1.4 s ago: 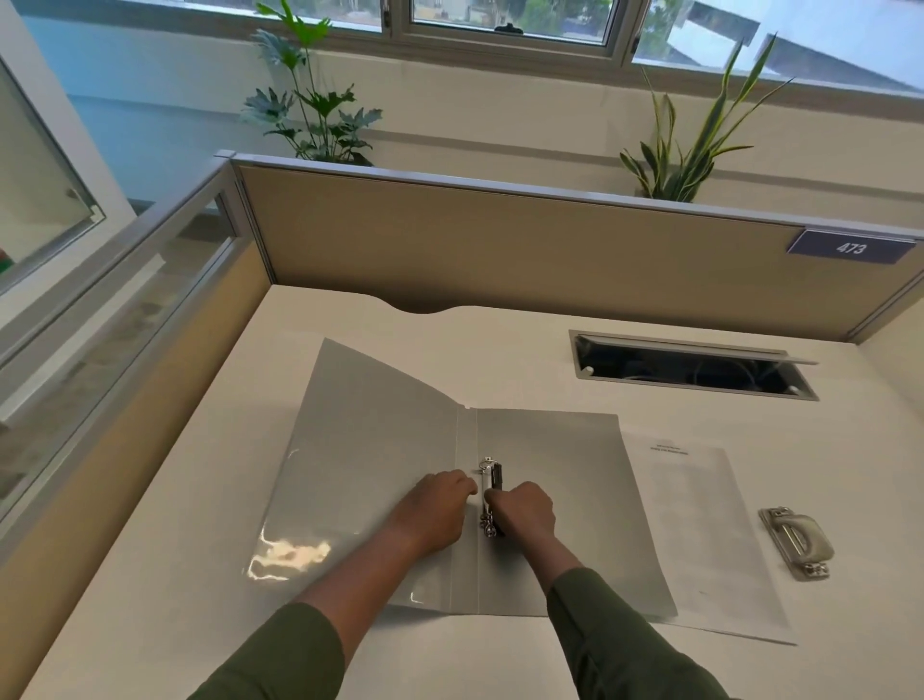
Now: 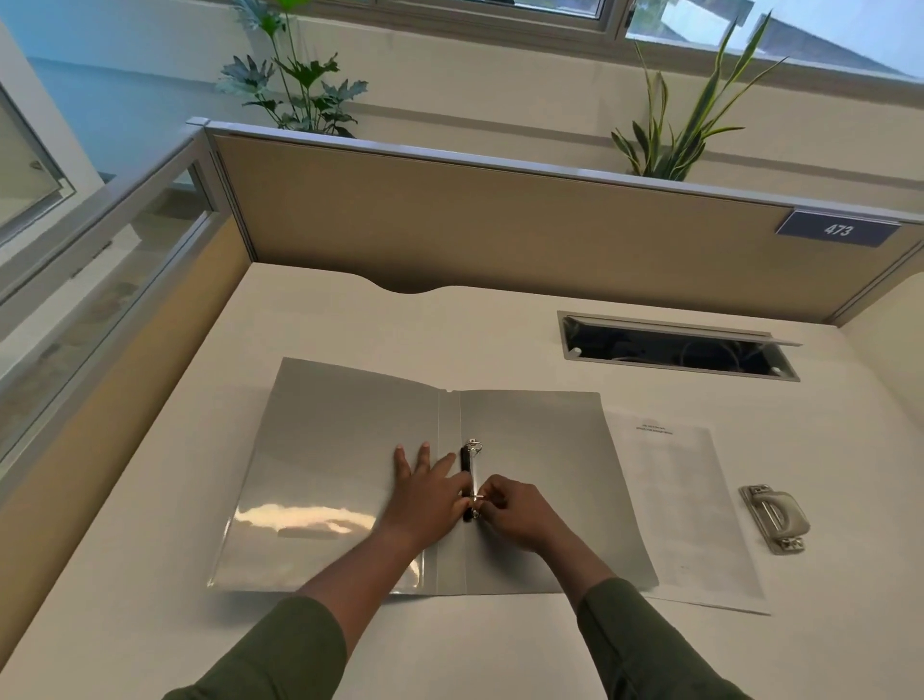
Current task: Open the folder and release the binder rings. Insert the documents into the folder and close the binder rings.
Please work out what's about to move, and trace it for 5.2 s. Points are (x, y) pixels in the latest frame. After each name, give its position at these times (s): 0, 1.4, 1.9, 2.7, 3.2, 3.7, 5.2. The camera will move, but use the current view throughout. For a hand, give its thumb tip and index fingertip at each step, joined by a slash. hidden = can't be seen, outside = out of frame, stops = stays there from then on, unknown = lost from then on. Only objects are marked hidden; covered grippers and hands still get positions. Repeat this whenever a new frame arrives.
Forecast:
grey ring binder: (448, 488) (457, 490) (460, 488) (474, 486) (485, 485) (517, 506) (537, 513)
stack of punched documents: (686, 505) (686, 505) (686, 505) (697, 513) (762, 441) (645, 428) (638, 420)
left hand: (467, 500)/(462, 488) (464, 507)/(457, 470) (499, 531)/(467, 490) (501, 529)/(470, 467) (509, 535)/(484, 480) (526, 480)/(513, 459) (565, 428)/(573, 425)
right hand: (480, 502)/(481, 504) (501, 509)/(493, 494) (713, 537)/(732, 525) (720, 561)/(744, 559) (801, 504)/(818, 502) (680, 499)/(690, 482) (686, 449)/(679, 441)

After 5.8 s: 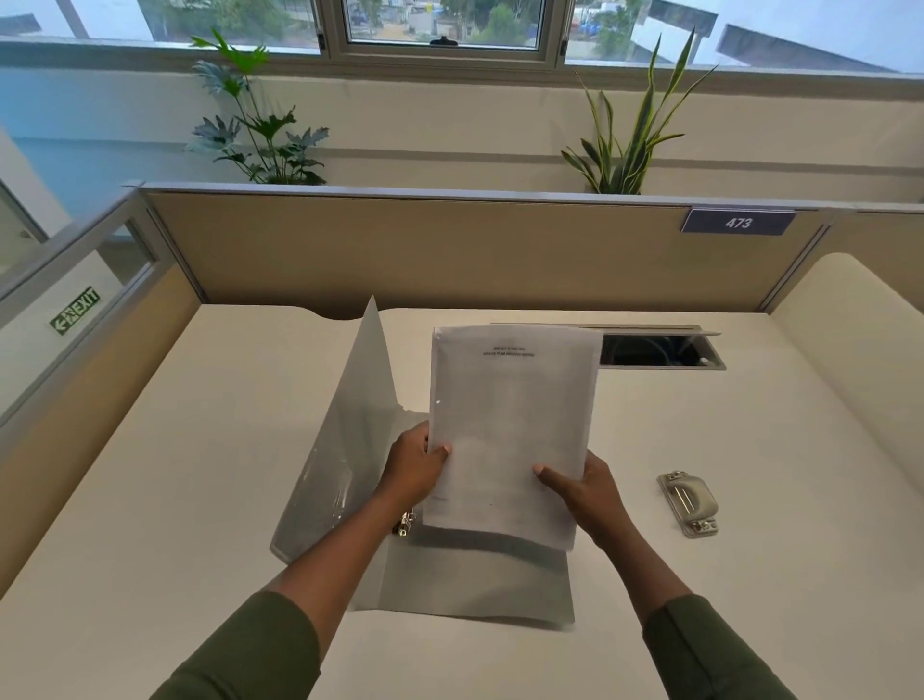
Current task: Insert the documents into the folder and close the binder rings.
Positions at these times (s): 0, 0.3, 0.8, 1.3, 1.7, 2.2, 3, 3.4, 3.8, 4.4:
grey ring binder: (400, 508) (400, 508) (367, 514) (357, 510) (361, 511) (367, 511) (374, 506) (375, 504) (375, 506) (393, 512)
stack of punched documents: (508, 433) (487, 467) (477, 494) (468, 500) (467, 503) (470, 505) (471, 498) (473, 513) (472, 515) (484, 515)
left hand: (447, 444)/(452, 431) (426, 461)/(431, 453) (386, 494)/(411, 490) (390, 517)/(406, 502) (403, 533)/(403, 479) (413, 538)/(412, 473) (409, 537)/(409, 460) (412, 538)/(410, 479) (397, 522)/(401, 502) (390, 527)/(395, 530)
right hand: (537, 464)/(544, 448) (511, 489)/(520, 472) (505, 514)/(516, 494) (498, 525)/(504, 502) (500, 530)/(508, 506) (505, 529)/(511, 506) (502, 520)/(506, 499) (504, 530)/(507, 509) (509, 541)/(514, 524) (542, 530)/(552, 534)

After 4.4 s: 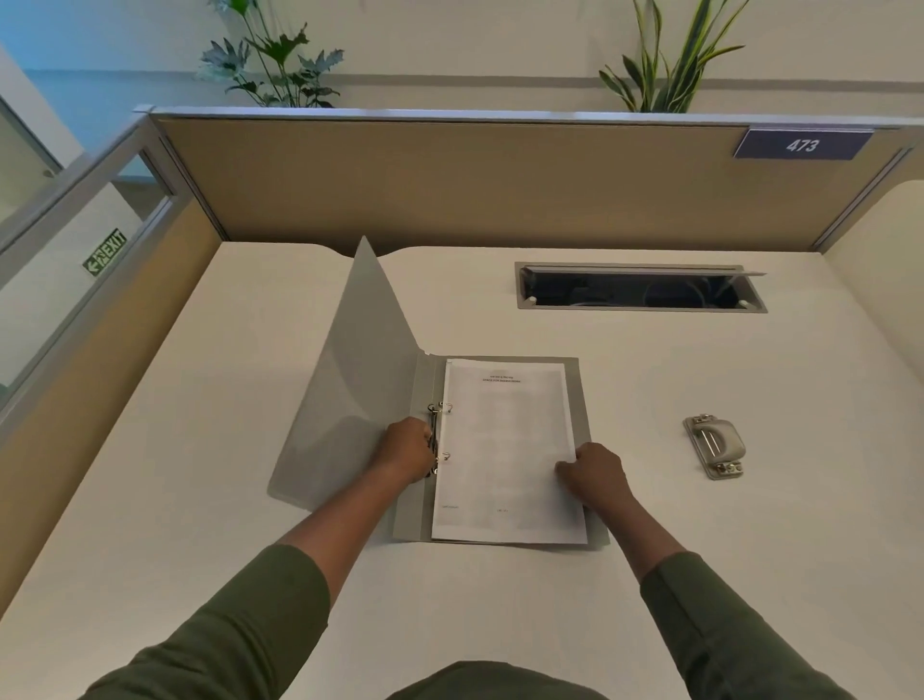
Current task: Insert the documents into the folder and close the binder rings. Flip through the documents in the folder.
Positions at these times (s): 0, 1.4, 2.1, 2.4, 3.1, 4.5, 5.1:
grey ring binder: (419, 440) (416, 442) (414, 440) (414, 435) (421, 437) (416, 434) (447, 454)
left hand: (415, 457)/(420, 459) (417, 459)/(424, 456) (422, 455)/(424, 447) (423, 451)/(434, 434) (414, 449)/(429, 435) (409, 397)/(411, 373) (406, 453)/(384, 395)
right hand: (565, 466)/(575, 470) (451, 459)/(442, 459) (433, 441)/(439, 445) (431, 430)/(441, 441) (467, 445)/(460, 438) (519, 504)/(559, 481) (580, 503)/(614, 480)

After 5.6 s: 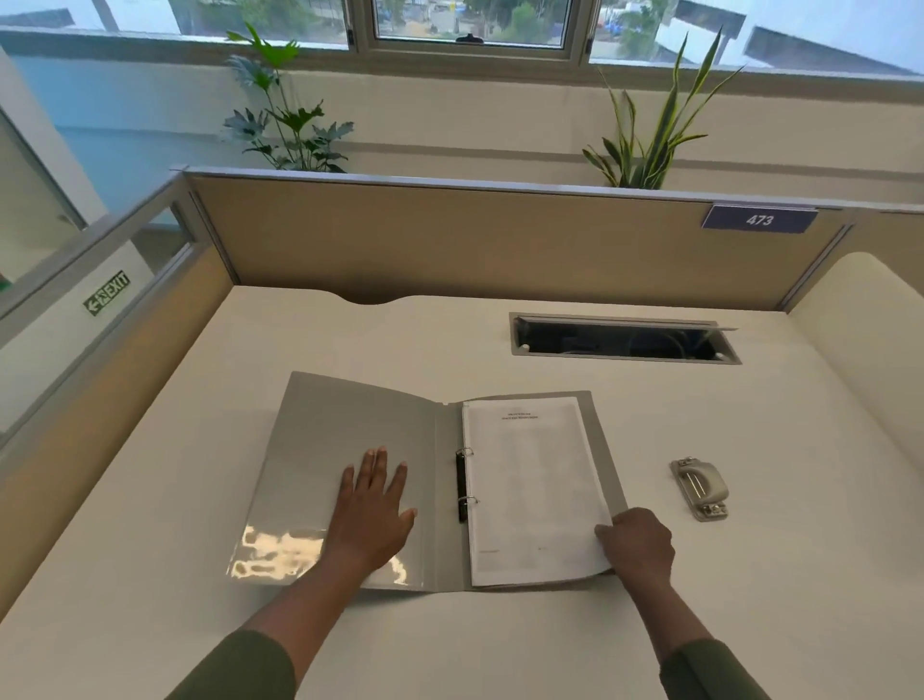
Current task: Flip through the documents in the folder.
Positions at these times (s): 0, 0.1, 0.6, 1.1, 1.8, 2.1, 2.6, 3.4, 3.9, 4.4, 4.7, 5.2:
stack of punched documents: (534, 488) (534, 488) (529, 476) (475, 483) (468, 487) (467, 490) (469, 489) (474, 482) (476, 489) stops
left hand: (414, 503)/(401, 457) (412, 506)/(398, 461) (416, 443)/(407, 475) (369, 456)/(366, 434) (349, 476)/(351, 470) (345, 478)/(346, 469) (396, 467)/(400, 460) (393, 464)/(389, 458) (365, 478)/(362, 460) (354, 479)/(348, 455) (368, 477)/(368, 449) (491, 424)/(474, 440)
right hand: (607, 534)/(615, 542) (610, 526)/(612, 530) (489, 502)/(489, 481) (448, 478)/(453, 462) (595, 521)/(611, 515) (602, 509)/(609, 513) (562, 471)/(570, 460) (568, 487)/(590, 467) (577, 517)/(607, 502) (596, 510)/(609, 512) (607, 503)/(607, 504) (503, 472)/(511, 475)

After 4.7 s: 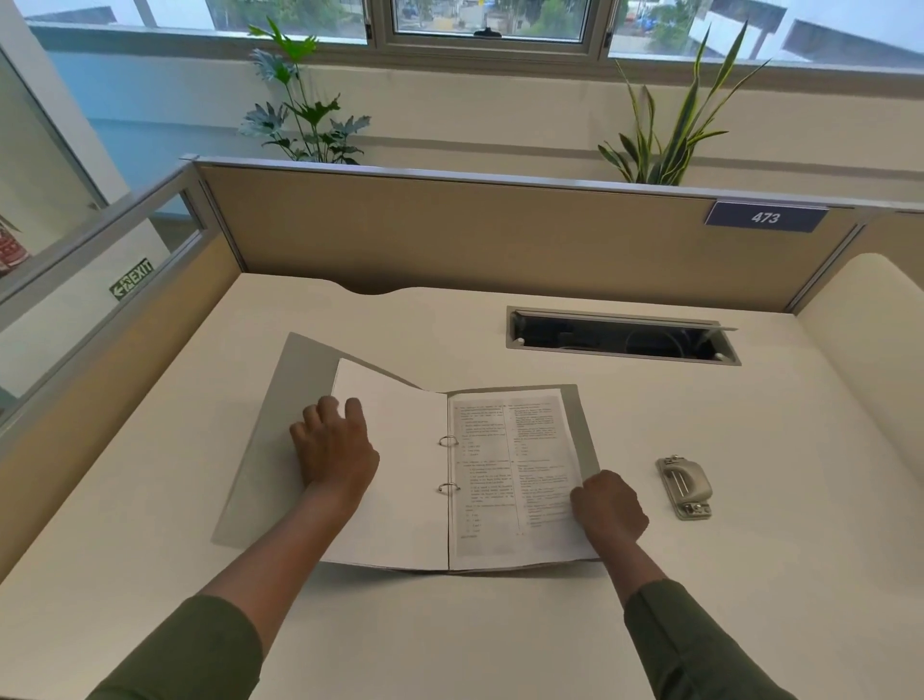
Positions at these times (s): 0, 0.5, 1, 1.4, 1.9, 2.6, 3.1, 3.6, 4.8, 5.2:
stack of punched documents: (450, 473) (449, 474) (453, 468) (453, 471) (453, 473) (446, 473) (405, 474) (390, 463) (383, 474) (384, 461)
left hand: (347, 457)/(349, 429) (467, 410)/(451, 426) (410, 430)/(407, 430) (351, 434)/(351, 430) (335, 445)/(334, 426) (334, 449)/(332, 426) (483, 412)/(458, 425) (371, 433)/(360, 413) (339, 459)/(317, 452) (345, 427)/(343, 430)
right hand: (584, 495)/(585, 496) (475, 456)/(483, 461) (488, 426)/(499, 440) (555, 476)/(589, 457) (557, 485)/(584, 478) (570, 471)/(573, 482) (492, 435)/(483, 468) (484, 489)/(493, 445) (487, 498)/(506, 454) (487, 500)/(505, 458)

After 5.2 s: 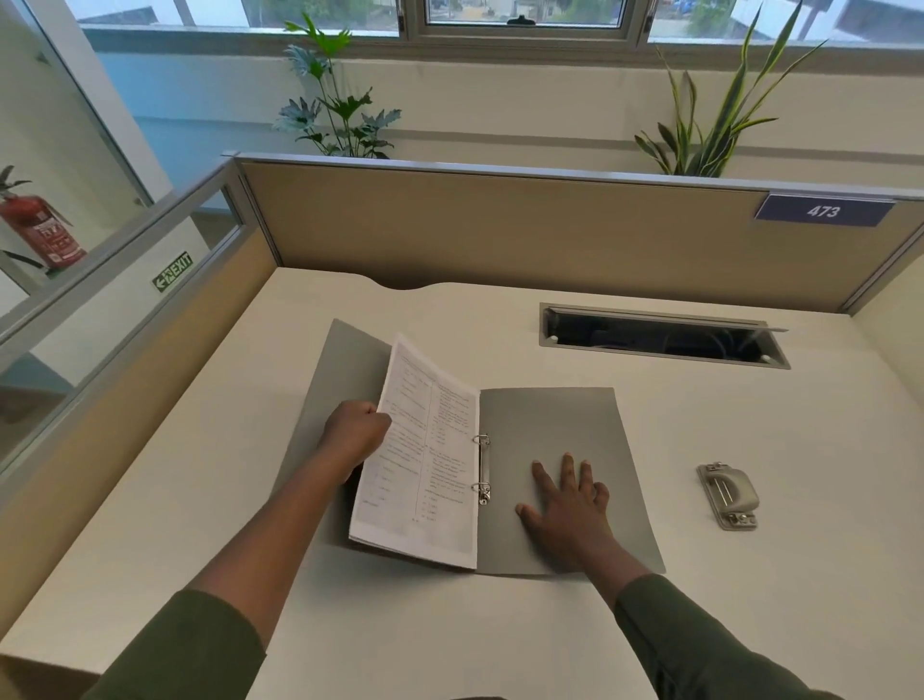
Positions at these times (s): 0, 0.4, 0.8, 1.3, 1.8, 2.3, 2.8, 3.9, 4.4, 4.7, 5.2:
stack of punched documents: (419, 459) (445, 448) (479, 444) (506, 440) (486, 453) (494, 468) (526, 476) (552, 475) (556, 485) stops
left hand: (380, 424)/(379, 427) (448, 407)/(439, 414) (476, 401)/(479, 410) (504, 407)/(491, 411) (423, 404)/(420, 406) (393, 415)/(391, 409) (452, 400)/(459, 395) (495, 507)/(487, 472) (487, 501)/(483, 453) (484, 492)/(479, 447) (492, 493)/(479, 435)
right hand: (521, 502)/(539, 459) (523, 461)/(530, 441) (486, 400)/(499, 393) (480, 426)/(509, 388) (571, 429)/(565, 428) (607, 477)/(607, 464) (542, 420)/(553, 402) (601, 473)/(603, 476) (617, 491)/(629, 494) (605, 467)/(617, 483) (613, 461)/(620, 467)

